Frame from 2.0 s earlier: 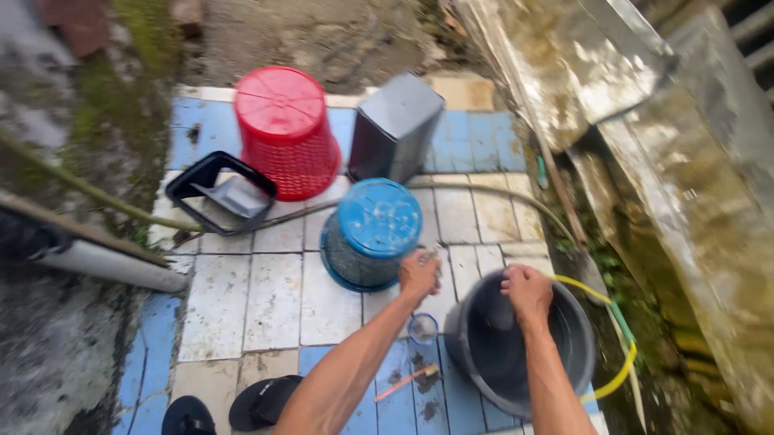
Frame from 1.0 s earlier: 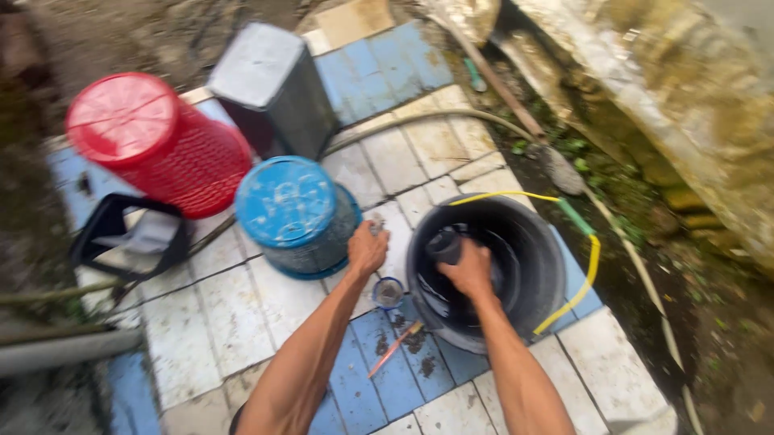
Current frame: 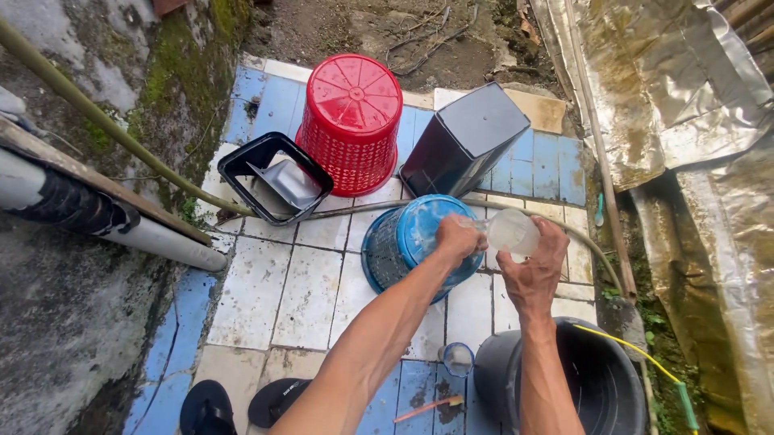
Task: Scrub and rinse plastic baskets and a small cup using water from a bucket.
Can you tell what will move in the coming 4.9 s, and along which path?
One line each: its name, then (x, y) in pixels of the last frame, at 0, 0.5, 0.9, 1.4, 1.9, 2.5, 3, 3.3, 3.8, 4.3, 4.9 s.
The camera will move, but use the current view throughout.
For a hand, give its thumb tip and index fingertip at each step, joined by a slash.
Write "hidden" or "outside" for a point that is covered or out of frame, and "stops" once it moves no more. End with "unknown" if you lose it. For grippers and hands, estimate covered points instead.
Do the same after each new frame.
clear plastic cup: (512, 233) (497, 224) (514, 235) (599, 355) (541, 364) (570, 323) (493, 280) (473, 286) (470, 298) (457, 308) (475, 309)
gray scrubbing rag: hidden hidden hidden (494, 260) (506, 286) (502, 282) (473, 265) (451, 252) (416, 231) (438, 266) hidden
left hand: (485, 225)/(475, 222) (477, 223)/(455, 213) (488, 219)/(477, 233) (517, 271)/(489, 263) (515, 297)/(509, 278) (517, 281)/(509, 279) (474, 243)/(462, 259) (458, 253)/(453, 241) (416, 231)/(413, 218) (450, 274)/(445, 265) (488, 284)/(483, 294)
right hand: (504, 250)/(536, 219) (502, 243)/(513, 206) (504, 251)/(538, 220) (579, 362)/(618, 353) (536, 384)/(562, 360) (552, 334)/(591, 311) (473, 296)/(510, 272) (461, 305)/(496, 276) (447, 309)/(488, 295) (437, 323)/(477, 302) (466, 328)/(495, 299)

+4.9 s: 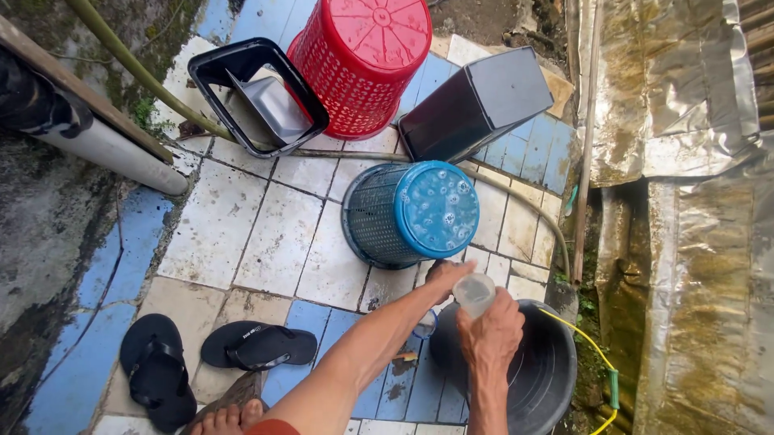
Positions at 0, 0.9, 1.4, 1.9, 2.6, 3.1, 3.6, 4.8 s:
clear plastic cup: (475, 295) (484, 292) (507, 195) (545, 165) (509, 188) (548, 285) (516, 351) (531, 188)
left hand: (477, 265)/(468, 272) (482, 271)/(484, 267) (470, 189)/(481, 201) (511, 180)/(513, 171) (471, 208)/(468, 207) (507, 244)/(494, 247) (496, 279)/(492, 274) (505, 195)/(511, 203)
right hand: (462, 312)/(497, 289) (493, 298)/(486, 286) (492, 198)/(497, 181) (535, 159)/(519, 155) (518, 196)/(498, 202) (539, 291)/(529, 299) (514, 351)/(547, 362) (509, 193)/(504, 183)

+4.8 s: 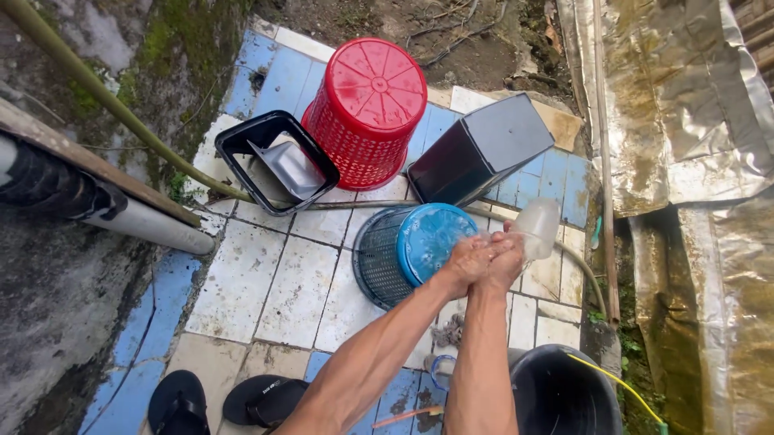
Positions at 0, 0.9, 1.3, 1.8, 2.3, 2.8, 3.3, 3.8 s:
blue plastic basket: (414, 253) (414, 253) (414, 253) (425, 261) (424, 273) (429, 277) (438, 272) (461, 280)
clear plastic cup: (536, 230) (519, 231) (511, 234) (499, 266) (517, 275) (521, 277) (532, 269) (569, 293)
left hand: (507, 240)/(514, 248) (486, 233)/(481, 233) (471, 238)/(467, 237) (390, 219)/(375, 222) (384, 240)/(356, 257) (395, 245)/(384, 262) (397, 244)/(371, 256) (417, 247)/(411, 256)
right hand: (514, 236)/(508, 226) (500, 230)/(484, 224) (511, 250)/(499, 247) (485, 274)/(486, 270) (503, 280)/(497, 276) (504, 286)/(499, 283) (515, 286)/(515, 284) (569, 310)/(575, 306)

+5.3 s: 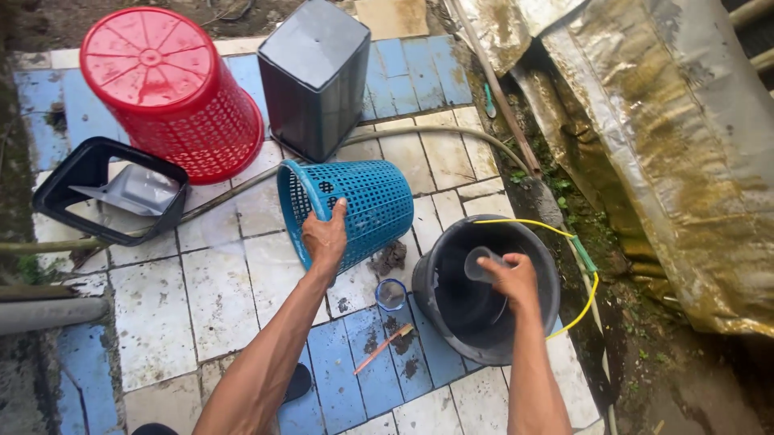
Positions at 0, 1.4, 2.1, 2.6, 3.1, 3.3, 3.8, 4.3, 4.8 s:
blue plastic basket: (347, 213) (345, 216) (341, 206) (334, 225) (339, 226) (338, 220) (335, 222) (336, 208) (333, 222)
clear plastic cup: (484, 265) (399, 200) (484, 282) (468, 262) (373, 200) (388, 199) (408, 201) (488, 283) (475, 263)
left hand: (345, 202)/(335, 214) (346, 188)/(341, 194) (341, 223)/(328, 203) (332, 210)/(329, 210) (336, 188)/(338, 203) (338, 200)/(329, 201) (348, 203)/(339, 210) (339, 215)/(334, 221) (321, 201)/(330, 218)
right hand: (484, 257)/(504, 256) (380, 211)/(424, 176) (472, 279)/(509, 278) (474, 266)/(472, 263) (358, 209)/(402, 178) (387, 204)/(417, 190) (386, 215)/(433, 182) (471, 281)/(512, 277) (484, 265)/(482, 264)

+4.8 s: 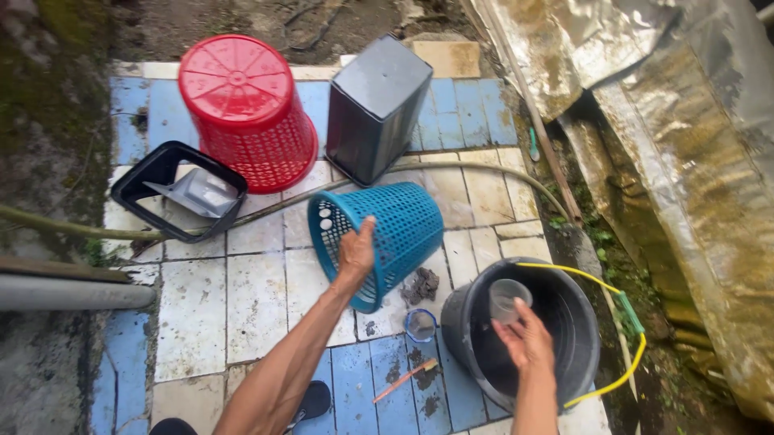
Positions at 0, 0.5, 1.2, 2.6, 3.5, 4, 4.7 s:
blue plastic basket: (376, 240) (381, 247) (374, 224) (385, 243) (367, 223) stops
clear plastic cup: (509, 301) (448, 229) (516, 272) (440, 217) (467, 199) (468, 220) (439, 209)
left hand: (370, 218)/(375, 236) (397, 214)/(395, 228) (384, 225)/(379, 227) (403, 218)/(397, 233) (392, 217)/(386, 210) (371, 214)/(362, 215) (381, 205)/(365, 219)
right hand: (518, 304)/(515, 303) (431, 236)/(477, 216) (505, 272)/(548, 271) (430, 231)/(472, 209) (455, 210)/(495, 190) (456, 230)/(497, 216) (427, 216)/(471, 201)

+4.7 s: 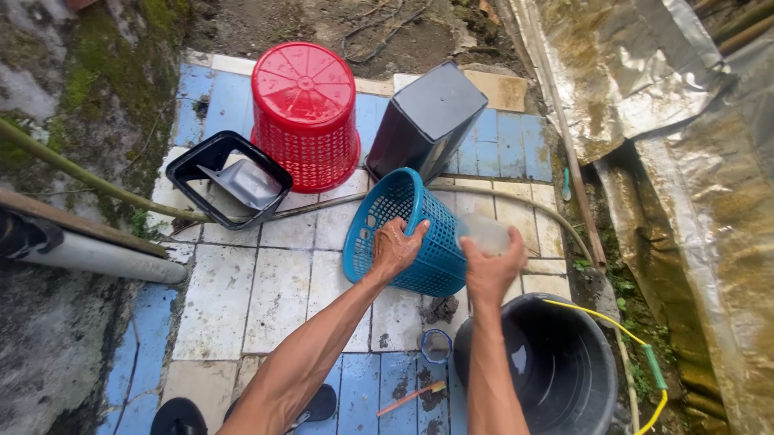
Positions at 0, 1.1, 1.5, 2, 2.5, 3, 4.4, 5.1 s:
blue plastic basket: (405, 238) (433, 246) (435, 243) (428, 255) (419, 250) (417, 253) (425, 261) (415, 269)
clear plastic cup: (483, 236) (531, 357) (537, 351) (545, 341) (494, 239) (482, 248) (526, 341) (459, 231)
left hand: (426, 223)/(406, 233) (420, 236)/(408, 227) (421, 234)/(410, 232) (427, 216)/(418, 233) (439, 218)/(425, 227) (429, 225)/(413, 217) (419, 238)/(413, 255) (427, 241)/(423, 260)
right hand: (470, 241)/(517, 232) (533, 360)/(547, 364) (492, 356)/(502, 362) (544, 350)/(550, 339) (501, 239)/(502, 238) (464, 246)/(514, 239) (531, 346)/(529, 341) (447, 245)/(485, 225)

